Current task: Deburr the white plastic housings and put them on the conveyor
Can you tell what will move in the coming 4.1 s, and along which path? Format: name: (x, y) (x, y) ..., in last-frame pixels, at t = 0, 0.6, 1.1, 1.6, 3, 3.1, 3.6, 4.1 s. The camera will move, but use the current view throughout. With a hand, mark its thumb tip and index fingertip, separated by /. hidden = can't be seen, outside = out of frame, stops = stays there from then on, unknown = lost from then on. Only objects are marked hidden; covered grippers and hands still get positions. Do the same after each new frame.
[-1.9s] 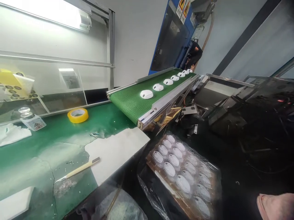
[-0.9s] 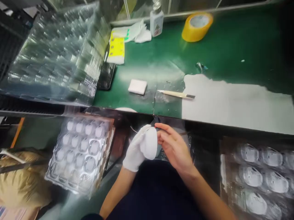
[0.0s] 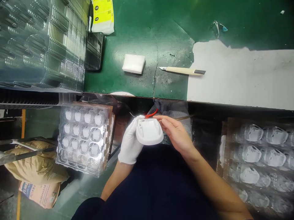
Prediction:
white plastic housing: (150, 131) (152, 134) (150, 126) (150, 130) (149, 133) (149, 134) (150, 129) (178, 133)
left hand: (139, 118)/(141, 117) (137, 121)/(142, 118) (149, 132)/(140, 116) (144, 123)/(144, 115) (140, 122)/(143, 117) (140, 122)/(144, 118) (149, 133)/(140, 114) (198, 142)/(186, 114)
right hand: (159, 117)/(152, 118) (158, 118)/(151, 119) (159, 133)/(161, 111) (165, 121)/(158, 114) (162, 120)/(155, 120) (162, 121)/(155, 120) (156, 126)/(153, 119) (178, 141)/(179, 124)

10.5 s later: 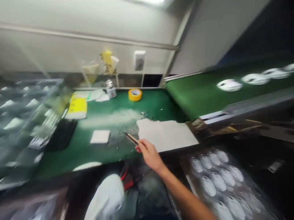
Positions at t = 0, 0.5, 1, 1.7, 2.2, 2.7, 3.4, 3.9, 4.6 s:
white plastic housing: hidden (107, 191) (106, 189) (108, 190) (106, 194) (108, 192) (112, 198) (109, 194) (109, 195)
cream utility knife: (133, 139) (128, 183) (122, 200) (120, 205) (118, 209) (130, 179) (131, 174) (119, 204) (117, 207)
right hand: (138, 144)/(134, 148) (128, 185)/(127, 188) (126, 205)/(119, 195) (126, 211)/(116, 201) (125, 213)/(114, 206) (124, 187)/(126, 185) (130, 182)/(125, 177) (125, 209)/(115, 199) (125, 213)/(114, 202)

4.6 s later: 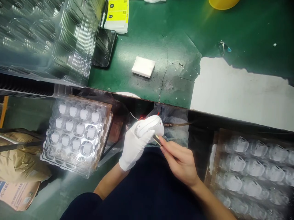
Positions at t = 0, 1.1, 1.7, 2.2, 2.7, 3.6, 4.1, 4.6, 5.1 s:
white plastic housing: (151, 128) (151, 130) (150, 129) (149, 126) (149, 128) (147, 130) (155, 136) (147, 131) (147, 131)
cream utility knife: (158, 141) (174, 129) (177, 128) (159, 142) (157, 143) (172, 128) (169, 126) (162, 137) (153, 144)
left hand: (154, 129)/(152, 118) (141, 121)/(153, 118) (156, 137)/(151, 128) (154, 134)/(144, 131) (155, 133)/(149, 126) (145, 124)/(146, 124) (156, 152)/(156, 129) (151, 146)/(143, 115) (155, 153)/(144, 115)
right hand: (163, 147)/(157, 136) (165, 134)/(165, 129) (171, 134)/(168, 126) (163, 148)/(159, 137) (162, 150)/(157, 138) (163, 134)/(164, 132) (160, 132)/(164, 127) (164, 140)/(158, 130) (158, 148)/(151, 139)

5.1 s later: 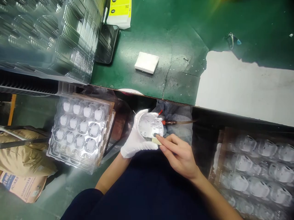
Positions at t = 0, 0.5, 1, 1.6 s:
white plastic housing: (151, 127) (147, 125) (150, 129) (132, 125)
cream utility knife: (157, 141) (156, 138) (169, 113) (183, 86)
left hand: (160, 149)/(148, 111) (161, 147)/(143, 111) (160, 154)/(147, 114) (127, 132)/(130, 111)
right hand: (162, 145)/(155, 135) (163, 142)/(156, 134) (165, 121)/(162, 117) (180, 111)/(174, 100)

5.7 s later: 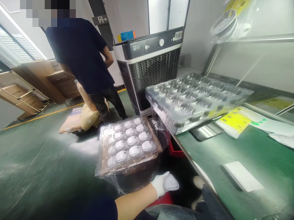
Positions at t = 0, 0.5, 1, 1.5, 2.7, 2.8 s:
white plastic housing: (171, 183) (183, 177) outside outside outside outside
left hand: (171, 168)/(175, 174) (185, 184)/(183, 170) outside outside outside outside

